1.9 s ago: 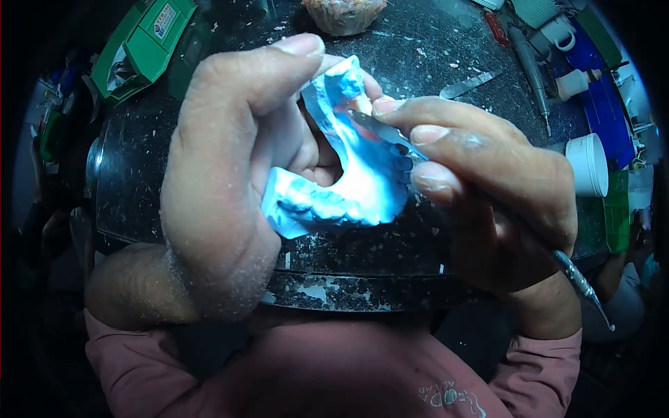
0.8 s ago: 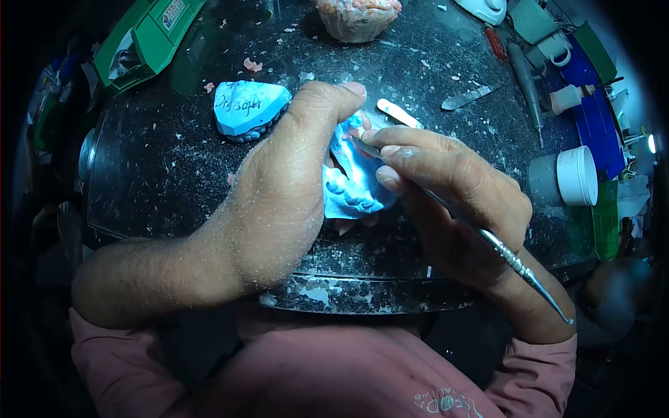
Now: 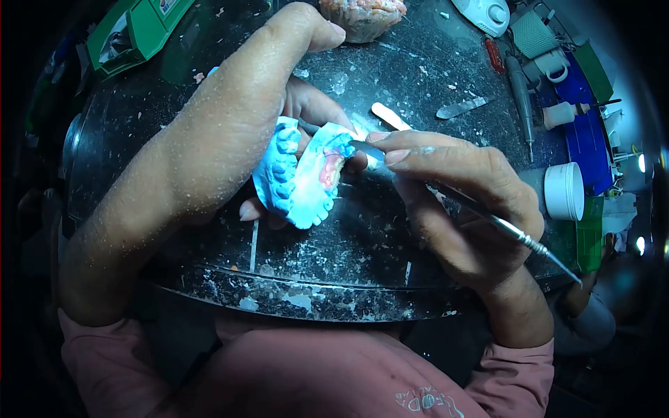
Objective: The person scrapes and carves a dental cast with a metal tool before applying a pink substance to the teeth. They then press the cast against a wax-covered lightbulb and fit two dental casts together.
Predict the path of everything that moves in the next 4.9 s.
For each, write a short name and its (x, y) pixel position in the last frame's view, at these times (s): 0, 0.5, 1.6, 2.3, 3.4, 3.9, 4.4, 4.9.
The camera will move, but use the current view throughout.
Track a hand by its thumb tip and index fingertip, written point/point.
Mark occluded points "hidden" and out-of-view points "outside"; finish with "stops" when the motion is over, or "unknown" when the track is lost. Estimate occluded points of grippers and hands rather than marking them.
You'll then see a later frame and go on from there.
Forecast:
blue horseshoe-shaped lower dental cast: (303, 180) (308, 179) (323, 185) (324, 186) (325, 184) (326, 183) (331, 191) (344, 201)
metal wax carving tool: (465, 204) (463, 227) (456, 252) (460, 227) (456, 243) (458, 242) (472, 203) (466, 243)
left hand: (298, 16)/(344, 137) (328, 25)/(355, 156) (350, 65)/(356, 91) (345, 77)/(354, 68) (347, 60)/(350, 108) (337, 47)/(345, 99) (409, 55)/(400, 72) (360, 76)/(357, 139)
right hand: (409, 185)/(404, 158) (394, 186)/(390, 174) (382, 195)/(372, 174) (382, 190)/(373, 165) (379, 193)/(368, 171) (390, 186)/(391, 164) (386, 183)/(391, 157) (377, 200)/(384, 174)

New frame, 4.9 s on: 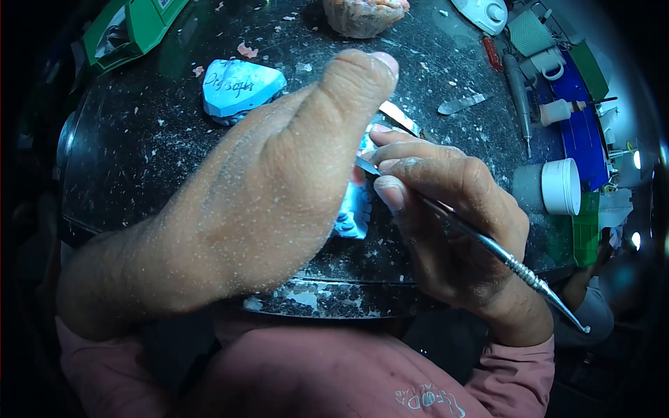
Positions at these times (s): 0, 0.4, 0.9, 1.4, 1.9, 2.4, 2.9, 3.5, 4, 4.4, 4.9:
blue horseshoe-shaped lower dental cast: (354, 193) (352, 191) (352, 190) (343, 183) (331, 190) (329, 191) (336, 191) (334, 184) (336, 146) (339, 176) (363, 150)
metal wax carving tool: (476, 235) (470, 239) (472, 244) (475, 230) (482, 193) (474, 196) (475, 208) (476, 218) (416, 245) (389, 210) (554, 94)
left hand: (378, 66)/(364, 132) (390, 69)/(365, 133) (383, 53)/(365, 127) (389, 12)/(387, 127) (438, 29)/(397, 141) (439, 53)/(388, 167) (472, 30)/(409, 131) (368, 31)/(373, 97) (336, 24)/(400, 113) (345, 20)/(388, 127) outside/(433, 67)
right hand: (386, 194)/(394, 166) (387, 204)/(393, 178) (388, 211)/(396, 192) (392, 211)/(395, 191) (404, 212)/(408, 189) (399, 210)/(397, 192) (397, 220)/(397, 194) (385, 225)/(392, 200) (422, 216)/(380, 170) (416, 196)/(383, 162) (520, 117)/(495, 115)

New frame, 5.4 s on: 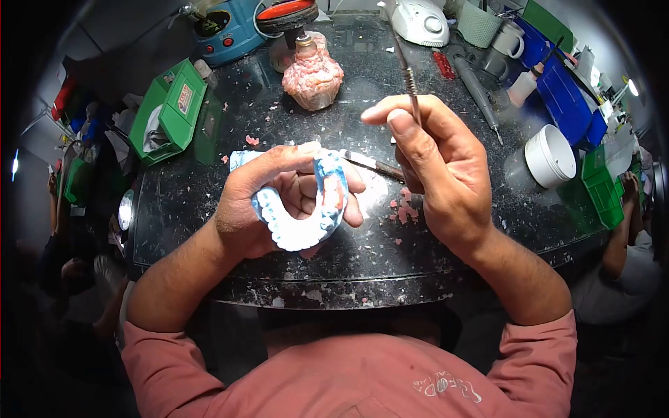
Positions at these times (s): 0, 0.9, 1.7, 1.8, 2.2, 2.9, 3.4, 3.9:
blue horseshoe-shaped lower dental cast: (303, 209) (344, 156) (202, 106) (197, 106) (207, 85) (217, 95) (226, 103) hidden
metal wax carving tool: (412, 92) (429, 159) (386, 173) (386, 173) (386, 173) hidden hidden hidden
bulb-shaped lamp covered in pink wax: (313, 77) (313, 77) (313, 77) (313, 76) (331, 99) (323, 139) (322, 141) (324, 136)
left hand: (296, 135)/(352, 181) (325, 218)/(352, 111) (257, 107)/(185, 79) (259, 106)/(175, 89) (230, 96)/(187, 88) unknown
right hand: (399, 121)/(375, 124) (385, 154)/(377, 120) (319, 111)/(354, 49) (292, 118)/(325, 60) (318, 140)/(346, 70) (333, 182)/(343, 97) (333, 183)/(341, 96) (336, 176)/(346, 92)

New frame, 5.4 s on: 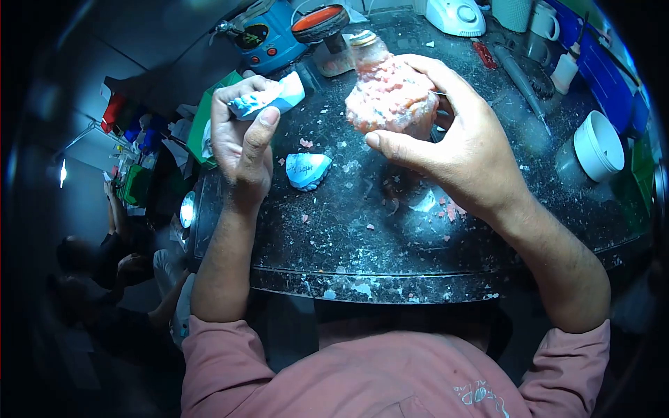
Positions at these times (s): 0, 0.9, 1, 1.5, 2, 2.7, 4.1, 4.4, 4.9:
blue horseshoe-shaped lower dental cast: (267, 98) (266, 126) (262, 124) (286, 106) (273, 104) (297, 125) (282, 112) (278, 108) (258, 159)
bulb-shaped lamp covered in pink wax: (390, 96) (385, 105) (383, 107) (369, 125) (347, 169) (342, 202) (342, 209) (382, 121) (346, 76)
left hand: (272, 115)/(257, 84) (318, 142)/(252, 106) (313, 133)/(255, 99) (235, 98)/(301, 86) (243, 127)/(281, 68) (197, 124)/(289, 62) (218, 103)/(297, 72) (230, 100)/(290, 83) (173, 144)/(246, 85)
right hand: (382, 141)/(406, 66) (380, 153)/(393, 77) (380, 154)/(391, 78) (368, 177)/(375, 91) (356, 226)/(348, 126) (345, 251)/(346, 179) (367, 263)/(338, 182) (393, 153)/(381, 98) (343, 113)/(364, 57)

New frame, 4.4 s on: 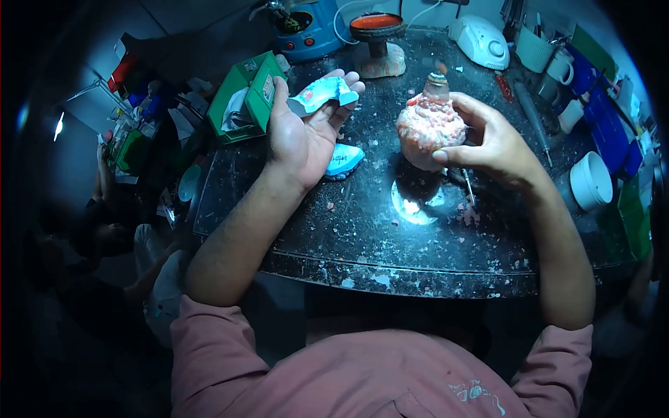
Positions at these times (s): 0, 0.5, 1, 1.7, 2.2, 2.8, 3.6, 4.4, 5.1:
blue horseshoe-shaped lower dental cast: (322, 95) (326, 133) (338, 132) (411, 132) (413, 130) (410, 131) (409, 127) (408, 134) (413, 134)
bulb-shaped lamp covered in pink wax: (431, 127) (391, 81) (395, 89) stops
left hand: (277, 75)/(336, 74) (235, 95)/(328, 60) (256, 118)/(333, 68) (406, 149)/(384, 98) (382, 128)/(383, 110) (397, 134)/(377, 104) (389, 131)/(379, 96) (399, 161)/(375, 83) (400, 157)/(379, 89)
right hand: (437, 157)/(426, 107) (382, 114)/(406, 67) (379, 189)/(369, 143) (462, 119)/(427, 117) (464, 119)/(428, 122) (467, 119)/(429, 120) (474, 122)/(432, 115) (478, 125)/(438, 102) (474, 124)/(440, 103)

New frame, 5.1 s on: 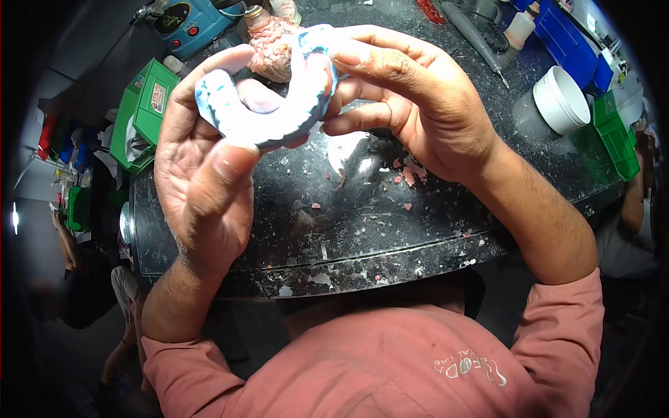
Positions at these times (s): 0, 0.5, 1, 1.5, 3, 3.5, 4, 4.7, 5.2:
blue horseshoe-shaped lower dental cast: (272, 99) (274, 80) (271, 89) (251, 105) (328, 31) (287, 99) (285, 94) (286, 106) (271, 105)
blue upper dental cast with handwriting: hidden hidden hidden hidden (212, 103) (234, 104) (246, 104) (257, 111) (229, 104)
left hand: (231, 154)/(229, 57) (176, 99)/(254, 64) (163, 106)/(235, 67) (123, 132)/(219, 43) (182, 80)/(233, 68) (187, 80)/(269, 62) (200, 114)/(267, 59) (247, 136)/(268, 65) (214, 156)/(247, 36)
right hand: (362, 50)/(313, 41) (352, 48)/(318, 60) (349, 74)/(312, 62) (352, 122)/(309, 63) (403, 8)/(318, 20) (331, 89)/(290, 51) (307, 179)/(305, 23) (311, 186)/(279, 53) (314, 182)/(265, 55)

